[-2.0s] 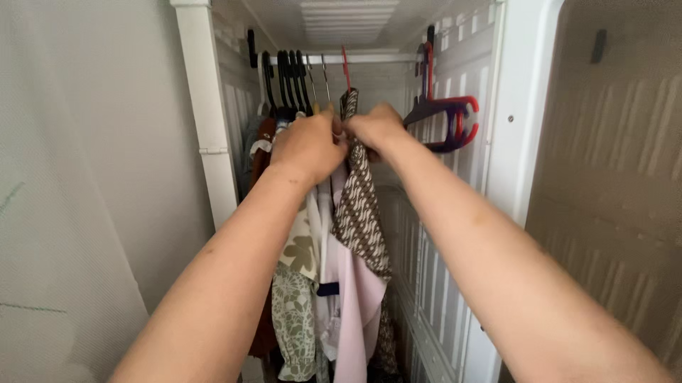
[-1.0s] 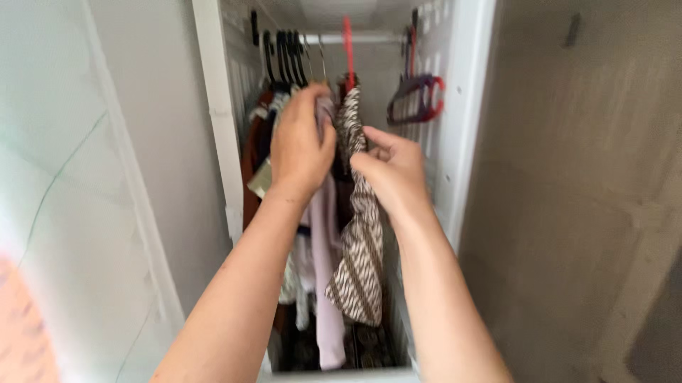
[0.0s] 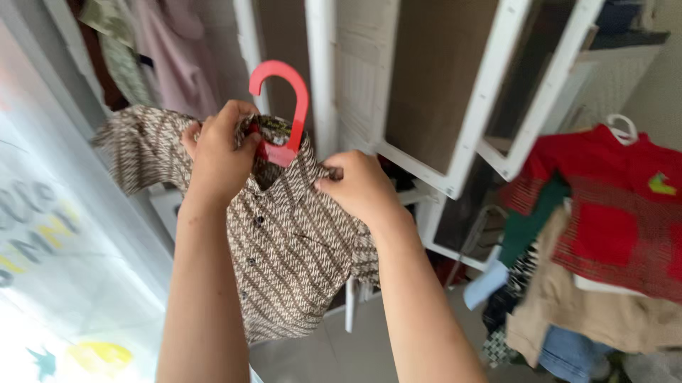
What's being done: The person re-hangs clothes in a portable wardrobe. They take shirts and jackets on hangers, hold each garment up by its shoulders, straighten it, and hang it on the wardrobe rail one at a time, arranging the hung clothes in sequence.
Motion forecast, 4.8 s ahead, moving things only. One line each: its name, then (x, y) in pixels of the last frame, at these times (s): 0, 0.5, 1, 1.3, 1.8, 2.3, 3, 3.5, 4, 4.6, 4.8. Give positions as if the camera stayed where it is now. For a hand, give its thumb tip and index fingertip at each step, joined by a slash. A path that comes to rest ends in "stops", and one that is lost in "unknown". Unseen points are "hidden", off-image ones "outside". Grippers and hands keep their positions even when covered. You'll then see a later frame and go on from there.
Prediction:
brown patterned shirt on red hanger: (279, 234) (491, 290) (662, 309) outside outside outside (600, 210) (666, 206) stops
left hand: (255, 139)/(251, 115) (379, 199)/(381, 179) (539, 214)/(534, 196) (629, 209)/(628, 190) outside (610, 165)/(633, 167) (562, 169)/(567, 156) (605, 156)/(612, 144) (525, 166)/(532, 143) (272, 213)/(255, 182) (239, 216)/(220, 185)
right hand: (318, 185)/(321, 170) (528, 215)/(534, 201) outside outside outside outside (616, 185)/(640, 168) (656, 163)/(676, 145) (602, 150)/(622, 120) (323, 189)/(323, 148) (284, 195)/(283, 155)

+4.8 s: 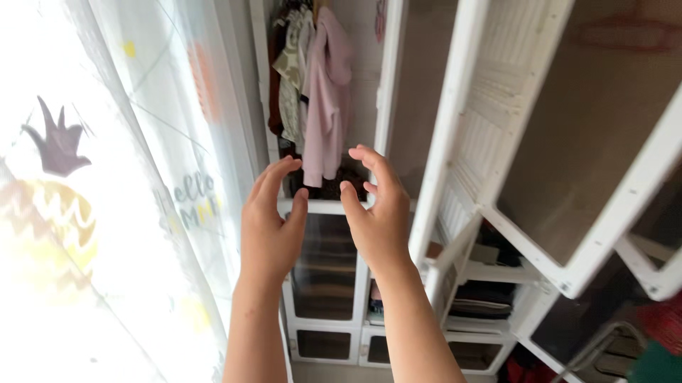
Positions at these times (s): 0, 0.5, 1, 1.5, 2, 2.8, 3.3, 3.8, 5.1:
pink zip hoodie on wooden hanger: (327, 90) (327, 90) (327, 90) (341, 80) (348, 67) (368, 124) (431, 236) (613, 317) outside
left hand: (301, 186)/(294, 156) (300, 115)/(297, 94) (319, 59)/(322, 43) (358, 31)/(358, 25) (357, 32)/(359, 24) (332, 77)/(322, 46) (346, 146)/(340, 111) (538, 232)/(524, 199) outside
right hand: (344, 182)/(353, 147) (324, 110)/(330, 83) (345, 59)/(349, 48) (363, 41)/(360, 54) (363, 43)/(359, 41) (387, 126)/(375, 99) (490, 244)/(459, 208) outside outside

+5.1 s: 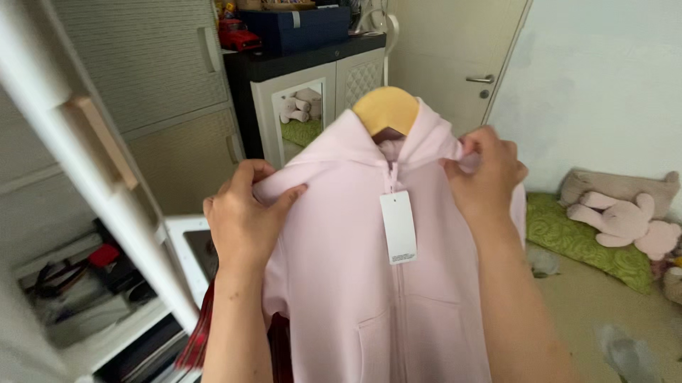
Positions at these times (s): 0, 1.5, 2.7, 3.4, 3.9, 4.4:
pink zip hoodie on wooden hanger: (389, 255) (313, 338) stops
left hand: (302, 188)/(268, 170) (175, 304)/(165, 276) unknown
right hand: (443, 161)/(464, 149) (330, 223)/(317, 203) unknown

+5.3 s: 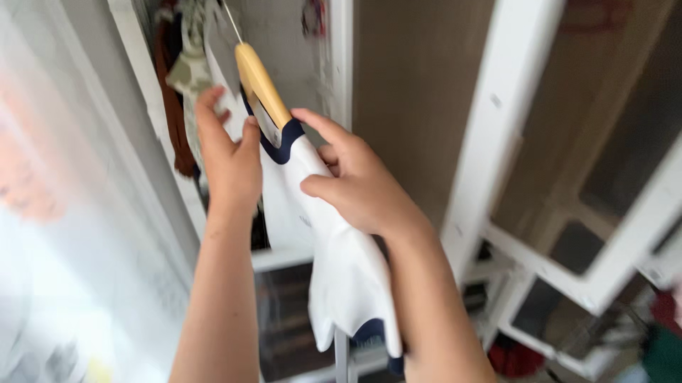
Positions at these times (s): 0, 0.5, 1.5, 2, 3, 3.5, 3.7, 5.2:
white navy-trimmed T-shirt on wooden hanger: (325, 234) outside outside outside outside outside stops
left hand: (251, 126)/(221, 94) (246, 204)/(227, 190) outside outside (668, 209)/(664, 198) outside outside (262, 261)/(243, 238)
right hand: (306, 191)/(295, 117) (454, 355)/(392, 227) outside outside outside outside outside (297, 239)/(290, 214)

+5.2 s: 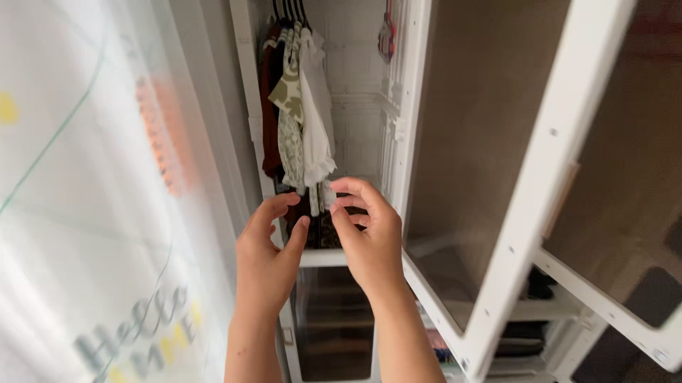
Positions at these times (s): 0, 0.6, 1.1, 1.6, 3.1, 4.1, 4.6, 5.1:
white frilly-collared blouse on black hanger: (317, 112) (317, 112) (342, 122) (344, 122) (477, 302) outside outside outside
left hand: (305, 219)/(294, 200) (313, 64)/(309, 52) (331, 75)/(333, 65) (334, 76)/(333, 69) (417, 108)/(410, 100) outside outside outside
right hand: (333, 206)/(332, 186) (342, 67)/(343, 59) (336, 70)/(343, 77) (350, 77)/(351, 79) (666, 247)/(646, 189) unknown

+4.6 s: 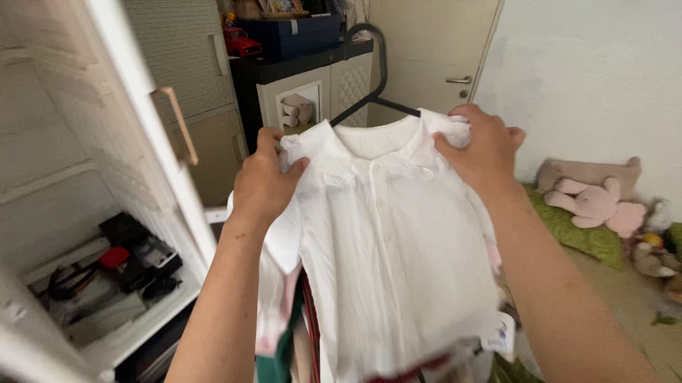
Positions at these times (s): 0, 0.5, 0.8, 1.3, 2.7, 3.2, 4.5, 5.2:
white frilly-collared blouse on black hanger: (389, 239) (370, 242) (365, 243) (404, 256) hidden hidden hidden hidden
left hand: (305, 161)/(280, 136) (297, 183)/(294, 173) (308, 178)/(304, 165) (262, 206)/(259, 188) unknown
right hand: (437, 139)/(452, 120) (387, 165)/(391, 155) (383, 166)/(390, 146) (324, 180)/(321, 170) unknown

